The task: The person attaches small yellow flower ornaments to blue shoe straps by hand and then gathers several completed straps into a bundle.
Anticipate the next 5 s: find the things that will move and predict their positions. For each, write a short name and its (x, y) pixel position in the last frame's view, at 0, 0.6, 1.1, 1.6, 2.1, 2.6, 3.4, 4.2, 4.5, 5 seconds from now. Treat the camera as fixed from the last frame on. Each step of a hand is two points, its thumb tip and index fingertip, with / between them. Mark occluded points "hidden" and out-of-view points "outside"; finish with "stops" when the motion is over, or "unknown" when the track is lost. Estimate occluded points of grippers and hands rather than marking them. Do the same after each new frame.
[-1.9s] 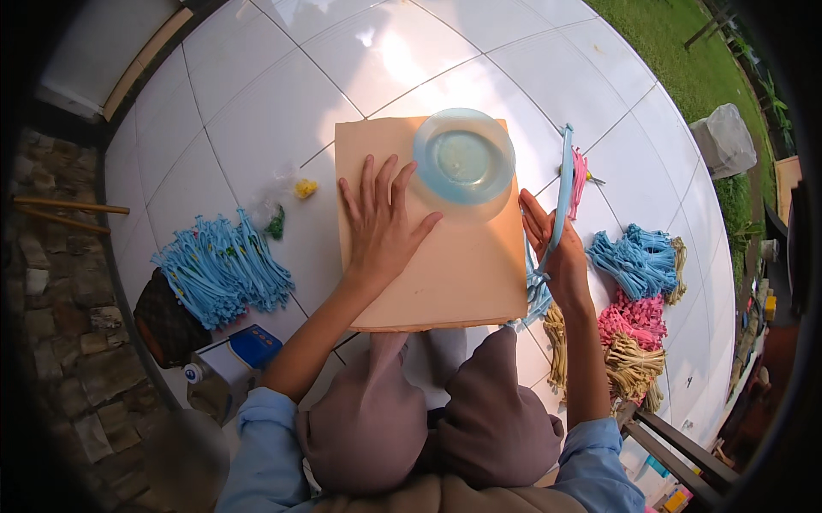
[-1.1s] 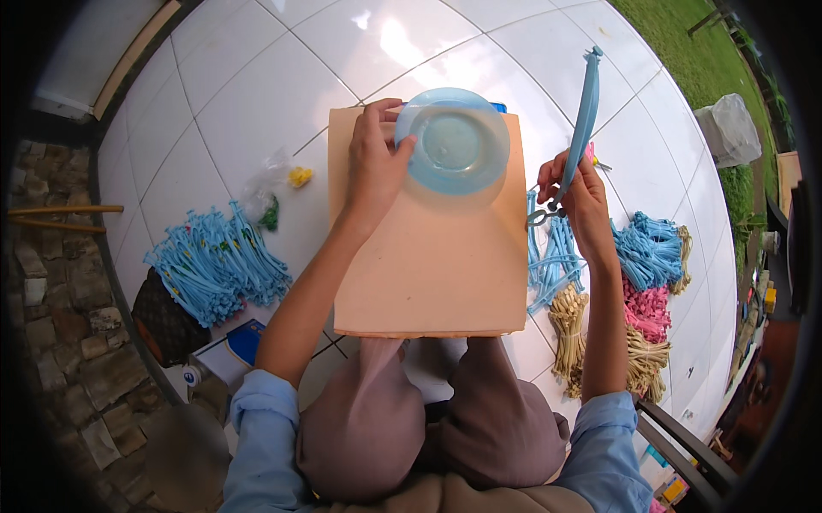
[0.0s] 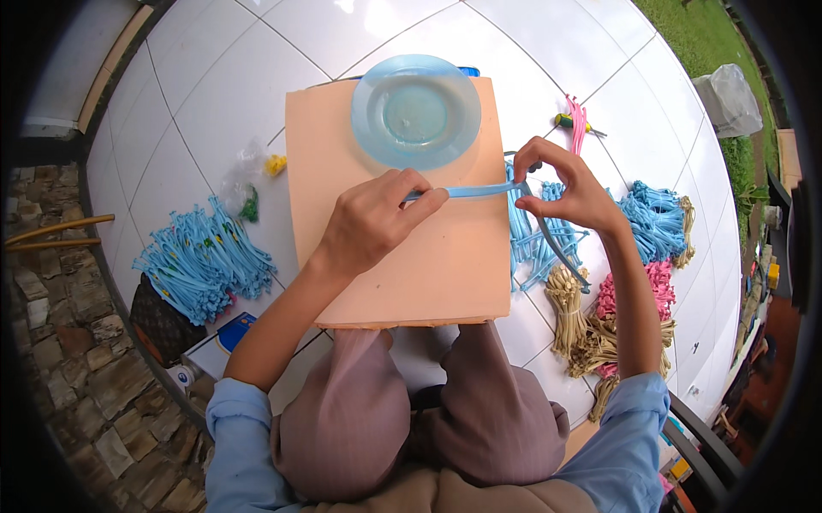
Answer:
light blue shoe straps: (501, 190) (493, 173) (494, 174) (494, 174) (492, 174) (491, 173) (492, 173) (464, 176) (451, 179) (471, 178)
left hand: (419, 211)/(440, 193) (418, 195)/(432, 180) (421, 201)/(439, 179) (412, 205)/(439, 178) (403, 203)/(452, 180) (400, 203)/(447, 178) (407, 202)/(450, 178) (416, 210)/(448, 180) (417, 212)/(442, 185) (426, 213)/(448, 182)
right hand: (525, 203)/(523, 182) (515, 186)/(516, 164) (504, 196)/(515, 170) (504, 197)/(512, 169) (504, 195)/(508, 168) (503, 195)/(507, 169) (506, 198)/(514, 165) (449, 151)/(431, 136) (427, 150)/(416, 137) (473, 171)/(461, 154)

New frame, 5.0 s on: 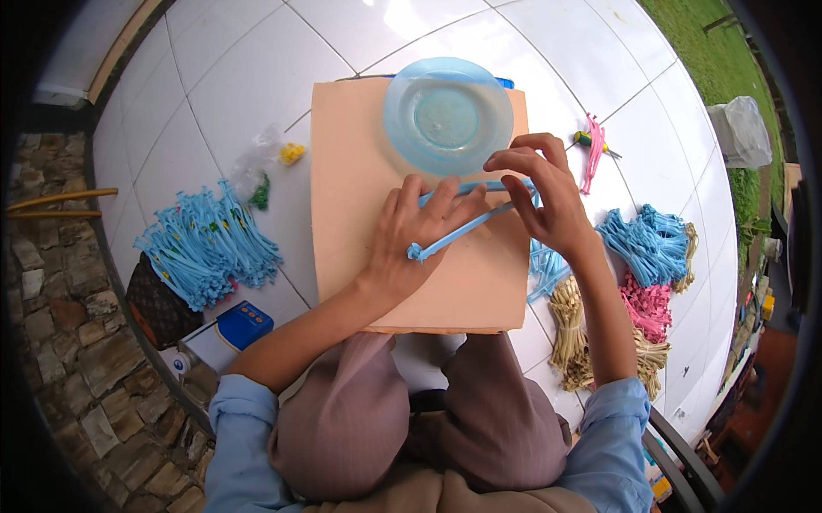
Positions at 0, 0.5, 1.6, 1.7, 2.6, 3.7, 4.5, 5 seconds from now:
light blue shoe straps: (498, 190) (511, 183) (511, 181) (513, 182) (510, 186) hidden (639, 509) (555, 472)
right hand: (502, 183)/(494, 166) (518, 217)/(513, 191) (550, 195)/(540, 164) (548, 196)/(537, 166) (512, 216)/(506, 191) unknown

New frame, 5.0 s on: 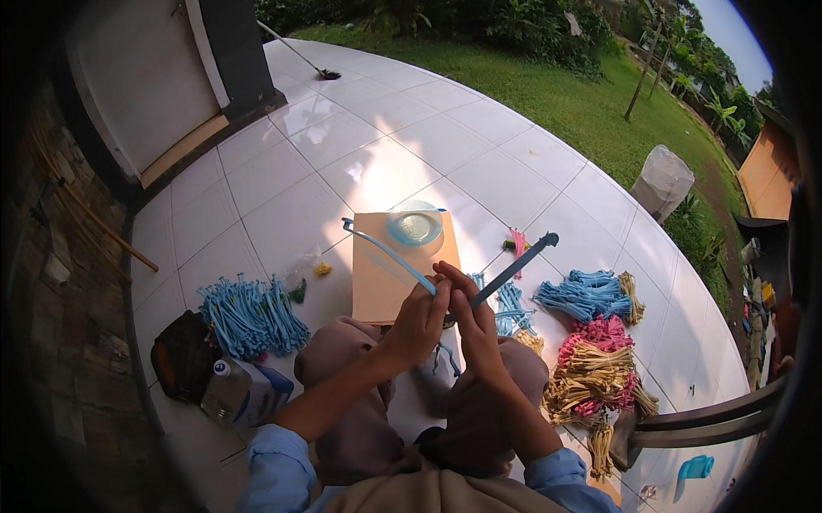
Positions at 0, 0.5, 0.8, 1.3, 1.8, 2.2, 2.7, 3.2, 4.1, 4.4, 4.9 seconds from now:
light blue shoe straps: (478, 298) (481, 278) (487, 277) (464, 265) (454, 264) (454, 264) (453, 264) (454, 264) (451, 263) stops
left hand: (442, 294)/(450, 288) (445, 247)/(424, 212) (439, 257)/(424, 217) (420, 268)/(419, 258) (406, 277)/(419, 266) (405, 277)/(419, 266) (410, 279)/(426, 267) (412, 282)/(429, 269) (419, 287)/(434, 268) (422, 284)/(436, 265) (425, 283)/(438, 267)
right hand: (457, 292)/(445, 266) (495, 277)/(489, 254) (513, 258)/(501, 242) (481, 268)/(486, 226) (469, 261)/(475, 225) (468, 260)/(474, 225) (466, 260)/(473, 225) (465, 259)/(470, 226) (466, 266)/(466, 223) (466, 264)/(458, 228) (459, 248)/(443, 220)

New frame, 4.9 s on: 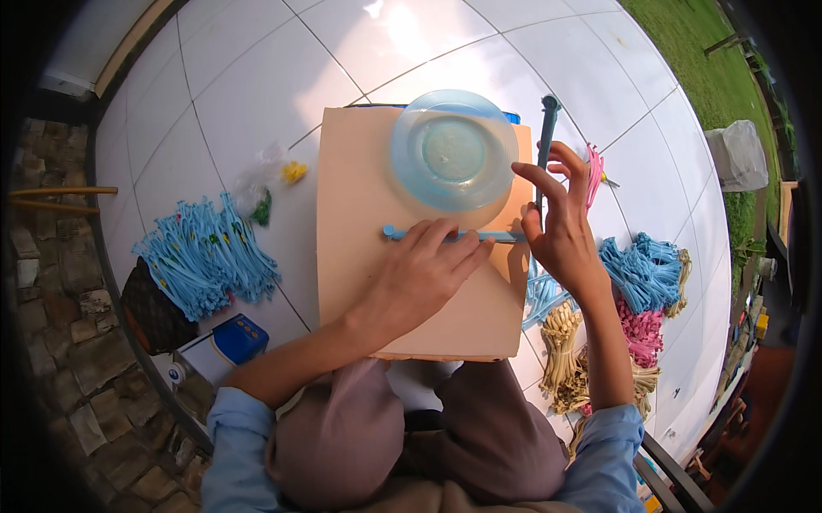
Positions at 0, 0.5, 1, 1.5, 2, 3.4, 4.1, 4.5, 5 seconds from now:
light blue shoe straps: (506, 236) (498, 237) (497, 236) (498, 237) (498, 236) (499, 233) (504, 235) (576, 380) hidden
left hand: (455, 268)/(484, 241) (454, 269)/(482, 240) (456, 267)/(485, 237) (455, 266)/(486, 238) (456, 266)/(483, 240) (449, 265)/(486, 238) (448, 258)/(480, 235) (473, 322)/(501, 321) outside
right hand: (532, 211)/(521, 164) (502, 186)/(455, 181) (496, 180)/(451, 162) (484, 172)/(452, 153) (485, 173)/(456, 161) (532, 243)/(513, 241) (529, 240)/(527, 222) (588, 354)/(661, 335) unknown

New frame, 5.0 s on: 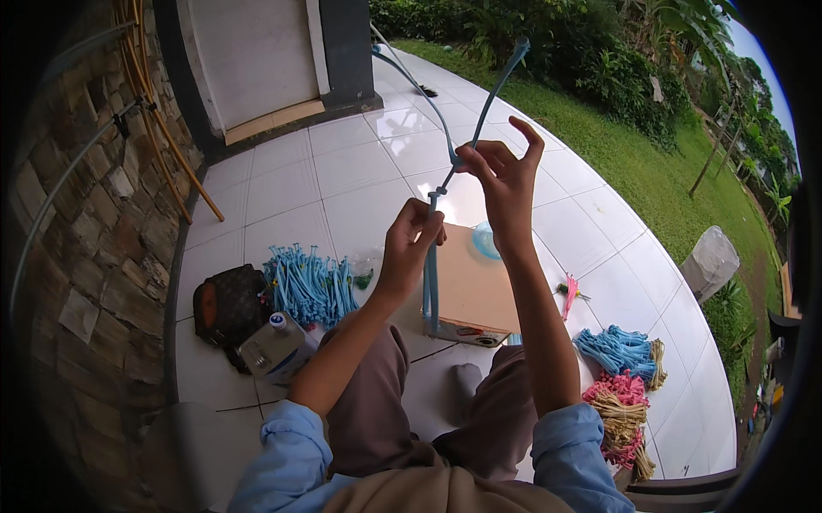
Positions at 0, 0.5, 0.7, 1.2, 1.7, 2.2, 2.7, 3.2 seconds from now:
light blue shoe straps: (444, 183) (343, 265) (368, 267) (399, 300) (392, 301) stops
left hand: (442, 217)/(438, 223) (339, 222)/(343, 233) (364, 238)/(360, 245) (398, 306)/(389, 297) (386, 259)/(382, 257) (259, 280)/(255, 272) (273, 351)/(245, 344) (271, 345)/(250, 345)
right hand: (466, 156)/(504, 132) (393, 290)/(408, 285) (373, 285)/(390, 273) (402, 320)/(417, 306) (374, 298)/(371, 295) (305, 255)/(298, 247) (315, 359)/(273, 319) (315, 353)/(273, 320)

